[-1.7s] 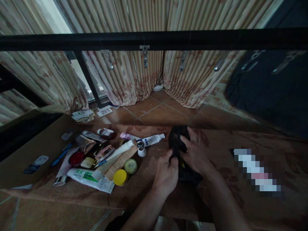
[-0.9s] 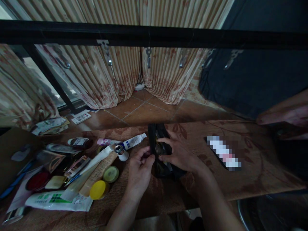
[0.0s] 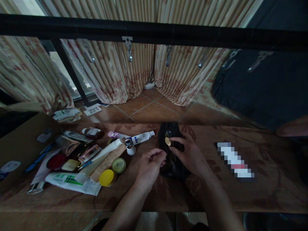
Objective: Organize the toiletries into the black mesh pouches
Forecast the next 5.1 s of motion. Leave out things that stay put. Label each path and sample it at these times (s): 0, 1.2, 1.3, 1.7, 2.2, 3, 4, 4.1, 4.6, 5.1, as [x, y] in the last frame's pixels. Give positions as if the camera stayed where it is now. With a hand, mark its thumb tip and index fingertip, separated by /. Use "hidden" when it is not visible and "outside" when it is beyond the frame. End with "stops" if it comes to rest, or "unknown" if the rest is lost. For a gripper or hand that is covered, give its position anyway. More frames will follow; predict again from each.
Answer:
left hand: [167, 153]/[167, 157] [165, 162]/[167, 155] [166, 162]/[167, 154] [180, 170]/[170, 150] [173, 178]/[163, 150] [168, 175]/[162, 152] [171, 175]/[161, 153] [172, 175]/[161, 153] [173, 175]/[164, 152] [171, 177]/[163, 154]
right hand: [171, 146]/[170, 139] [170, 150]/[167, 148] [168, 150]/[166, 144] [181, 145]/[178, 143] [191, 144]/[188, 145] [191, 148]/[188, 152] [189, 153]/[185, 154] [188, 152]/[184, 153] [190, 145]/[187, 148] [188, 144]/[186, 146]

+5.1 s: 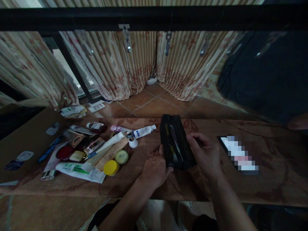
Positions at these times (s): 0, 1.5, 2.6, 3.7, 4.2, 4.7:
left hand: [171, 168]/[163, 147] [164, 171]/[162, 144] [163, 170]/[164, 145] [160, 166]/[161, 163] [160, 169]/[161, 170] [162, 170]/[162, 169]
right hand: [188, 136]/[186, 138] [176, 145]/[173, 137] [173, 144]/[167, 134] [181, 137]/[181, 131] [180, 159]/[173, 160] [175, 153]/[171, 150]

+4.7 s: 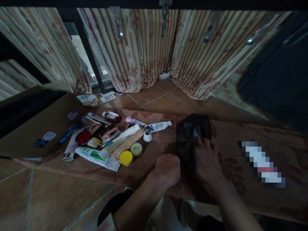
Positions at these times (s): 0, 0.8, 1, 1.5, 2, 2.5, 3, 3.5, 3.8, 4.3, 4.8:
left hand: [179, 167]/[177, 167] [175, 158]/[175, 156] [182, 140]/[178, 132] [188, 148]/[185, 125] [188, 150]/[192, 132] [187, 150]/[190, 131] [193, 147]/[190, 131] [190, 146]/[188, 131] [187, 144]/[186, 129] [188, 144]/[181, 129] [193, 147]/[186, 135]
right hand: [194, 152]/[188, 148] [201, 143]/[199, 139] [205, 148]/[200, 144] [203, 142]/[197, 137] [198, 146]/[196, 145] [199, 143]/[200, 148] [197, 142]/[195, 144] [197, 146]/[195, 146] [199, 143]/[193, 144] [196, 145]/[191, 144] [208, 135]/[211, 129]

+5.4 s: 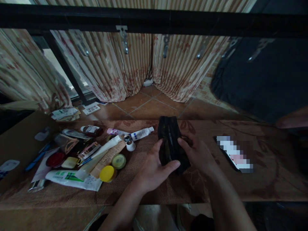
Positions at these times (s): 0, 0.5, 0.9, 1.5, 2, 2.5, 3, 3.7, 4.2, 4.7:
left hand: [178, 163]/[166, 140] [167, 168]/[171, 139] [168, 168]/[175, 143] [171, 170]/[175, 149] [175, 172]/[175, 147] [170, 171]/[173, 141] [163, 160]/[166, 138] [167, 156]/[161, 164] [171, 159]/[164, 169] [173, 160]/[164, 171]
right hand: [179, 139]/[178, 134] [180, 137]/[178, 135] [180, 138]/[178, 136] [179, 138]/[178, 136] [179, 137]/[178, 136] [188, 138]/[187, 135] [185, 183]/[182, 182] [176, 178]/[173, 183] [173, 176]/[171, 182] [176, 177]/[174, 184]

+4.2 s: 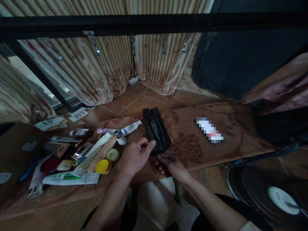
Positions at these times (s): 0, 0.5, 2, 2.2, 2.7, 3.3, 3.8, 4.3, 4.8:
right hand: [157, 155]/[158, 161] [159, 155]/[160, 162] [160, 155]/[162, 165] [160, 155]/[162, 165] [162, 152]/[163, 163] [162, 148]/[161, 159] [162, 147]/[162, 157] [162, 146]/[162, 157] [162, 145]/[160, 153]

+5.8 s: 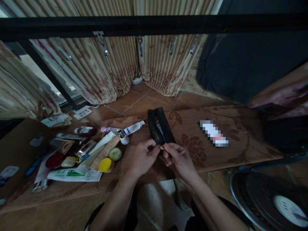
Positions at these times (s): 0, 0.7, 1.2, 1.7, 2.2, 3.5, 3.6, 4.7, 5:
left hand: [161, 146]/[158, 155] [161, 157]/[151, 136] [158, 156]/[155, 138] [154, 145]/[153, 126] [156, 146]/[155, 129] unknown
right hand: [165, 144]/[162, 150] [178, 142]/[179, 135] [168, 156]/[161, 151] [173, 150]/[164, 133] [171, 150]/[160, 136] [171, 142]/[162, 135] [170, 143]/[160, 137] [174, 138]/[168, 133] [170, 142]/[165, 138]

